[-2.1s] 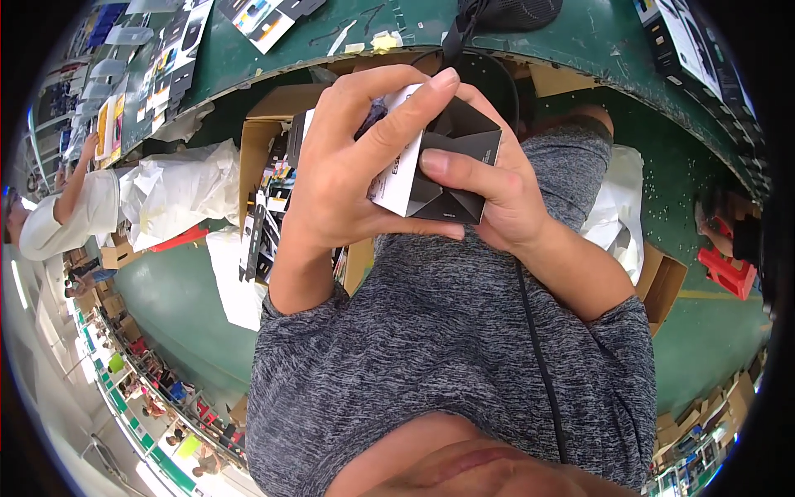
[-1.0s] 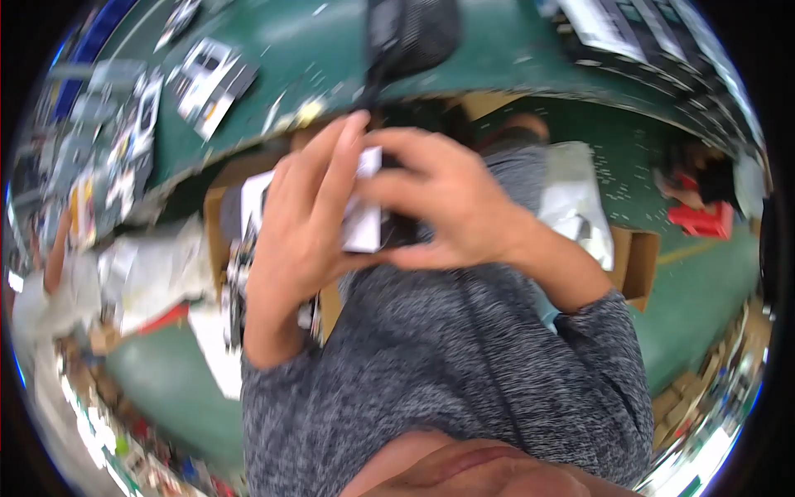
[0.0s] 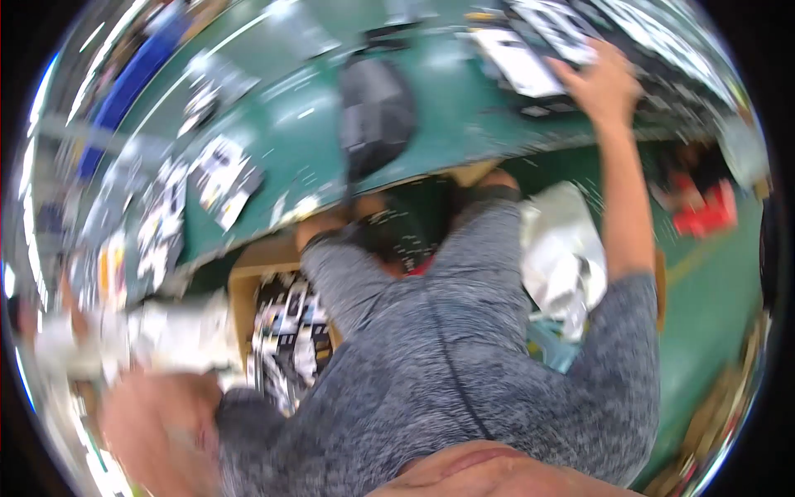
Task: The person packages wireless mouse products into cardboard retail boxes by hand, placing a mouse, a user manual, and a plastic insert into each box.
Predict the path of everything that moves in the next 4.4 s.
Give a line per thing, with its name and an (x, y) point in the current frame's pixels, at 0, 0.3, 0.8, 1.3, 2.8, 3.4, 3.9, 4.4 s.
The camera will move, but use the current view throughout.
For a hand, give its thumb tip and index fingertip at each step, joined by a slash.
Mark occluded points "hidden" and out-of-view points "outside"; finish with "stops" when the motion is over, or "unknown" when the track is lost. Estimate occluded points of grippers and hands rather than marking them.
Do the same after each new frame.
black and white mouse retail box: (224, 178) (224, 178) (287, 208) (282, 277) (327, 263) (320, 281) (339, 282) (352, 314)
left hand: (176, 474)/(209, 494) (248, 194)/(219, 163) (301, 265)/(302, 244) (220, 272)/(261, 204) (310, 267)/(262, 223) (340, 315)/(312, 312) (341, 387)/(311, 298) (374, 370)/(310, 266)
right hand: (560, 58)/(595, 43) (487, 200)/(490, 175) (366, 249)/(356, 232) (346, 279)/(324, 263) (346, 269)/(284, 190) (328, 328)/(303, 277) (341, 299)/(355, 235) (333, 314)/(314, 258)

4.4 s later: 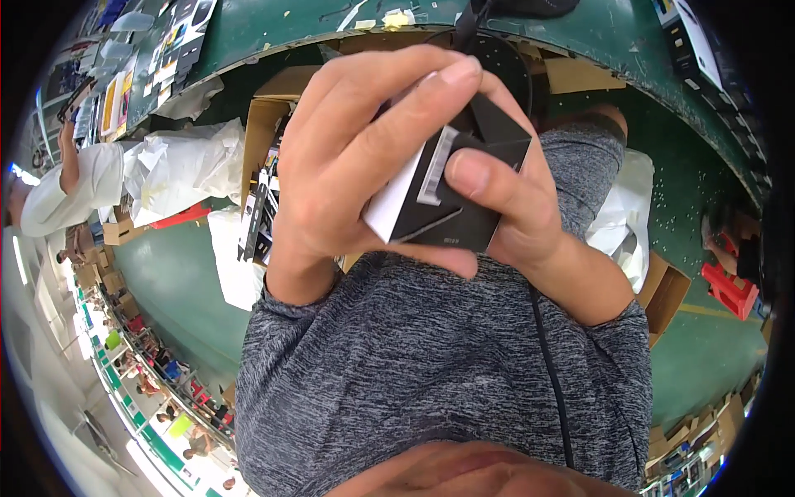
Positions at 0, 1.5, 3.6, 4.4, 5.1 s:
black and white mouse retail box: (447, 174) (715, 69) hidden hidden hidden
left hand: (462, 277)/(455, 60) (423, 156)/(439, 143) (498, 110)/(516, 105) (487, 117)/(497, 77) (488, 143)/(495, 71)

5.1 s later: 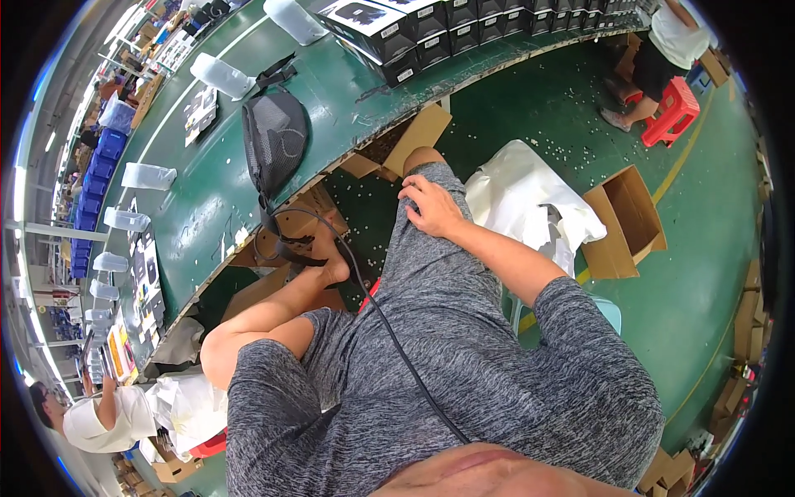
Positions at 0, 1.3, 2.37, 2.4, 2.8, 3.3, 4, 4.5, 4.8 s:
black and white mouse retail box: (201, 113) (201, 113) (201, 113) (201, 113) hidden hidden (177, 106) (230, 87) (221, 54)
left hand: (353, 269)/(332, 217) (365, 254)/(341, 213) (371, 262)/(344, 217) (369, 261)/(341, 218) (347, 235)/(348, 234) (302, 310)/(292, 301) (213, 245)/(201, 234) (224, 252)/(213, 243) (224, 243)/(212, 235)
right hand: (410, 209)/(404, 198) (403, 210)/(397, 200) (405, 211)/(399, 201) (404, 212)/(398, 203) (406, 202)/(400, 193) (414, 200)/(410, 192) (214, 110)/(218, 90) (246, 87)/(257, 71) (231, 39)/(240, 28)

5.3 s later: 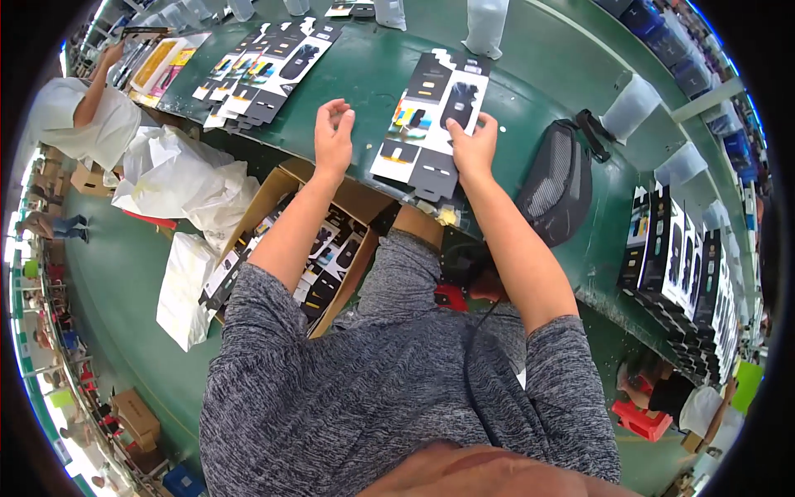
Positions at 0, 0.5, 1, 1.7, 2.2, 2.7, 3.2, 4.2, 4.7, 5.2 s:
black and white mouse retail box: (435, 122) (426, 217) (570, 356) (579, 333) (597, 376) (604, 409) (583, 418) (469, 362) (469, 350) (477, 352)
left hand: (350, 107)/(346, 98) (316, 230)/(359, 156) (488, 382)/(536, 292) (530, 353)/(548, 248) (538, 370)/(578, 310) (539, 411)/(573, 427) (510, 436)/(534, 408) (449, 380)/(497, 323) (448, 373)/(489, 307) (453, 373)/(501, 304)
right hand: (446, 119)/(472, 113) (465, 199)/(455, 204) (530, 343)/(586, 307) (510, 349)/(592, 295) (544, 371)/(613, 368) (566, 435)/(571, 386) (526, 422)/(564, 410) (458, 334)/(465, 302) (456, 328)/(465, 298) (492, 330)/(481, 292)

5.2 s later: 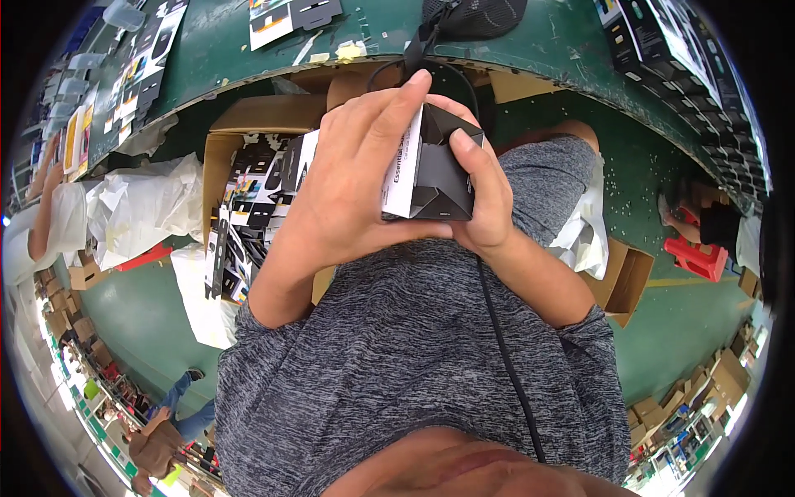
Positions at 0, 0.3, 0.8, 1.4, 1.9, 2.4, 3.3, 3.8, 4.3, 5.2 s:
black and white mouse retail box: (425, 164) (429, 172) (449, 159) hidden hidden hidden hidden hidden hidden hidden
black and white mouse retail box: (292, 17) (292, 17) (292, 17) (292, 17) (292, 17) outside (334, 96) (372, 70) (349, 93) (420, 108)
left hand: (437, 229)/(427, 80) (431, 225)/(423, 85) (449, 280)/(419, 68) (404, 209)/(350, 86) (287, 41)/outside outside (335, 236)/(336, 56) (368, 137)/(322, 90) (379, 144)/(296, 72) (454, 226)/(417, 167)
right hand: (453, 138)/(420, 101) (430, 170)/(422, 111) (477, 155)/(440, 81) unknown

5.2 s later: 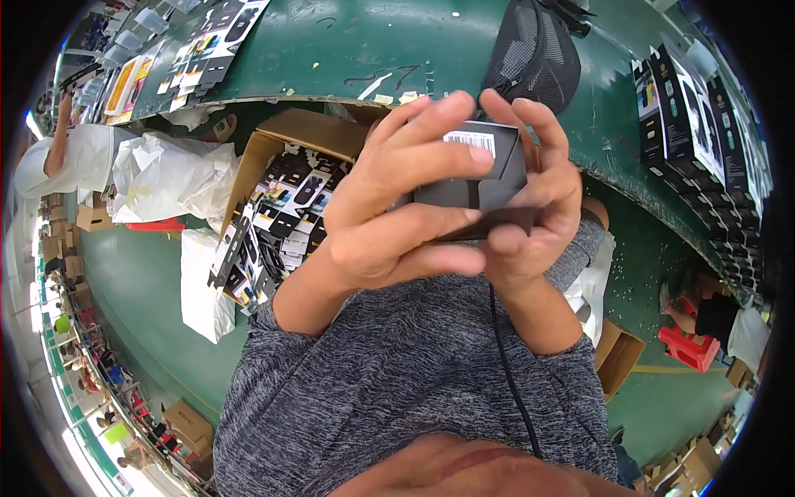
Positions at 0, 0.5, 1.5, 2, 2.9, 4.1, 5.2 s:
black and white mouse retail box: (470, 180) (421, 219) (423, 207) hidden (728, 122) stops
black and white mouse retail box: outside outside outside outside outside (358, 147) (410, 135)
left hand: (474, 283)/(456, 229) (433, 291)/(427, 143) (422, 246)/(425, 130) (399, 232)/(378, 179) outside (414, 270)/(338, 84) (414, 182)/(342, 68)
right hand: (475, 245)/(521, 196) (421, 219)/(438, 136) (417, 262)/(423, 180) unknown

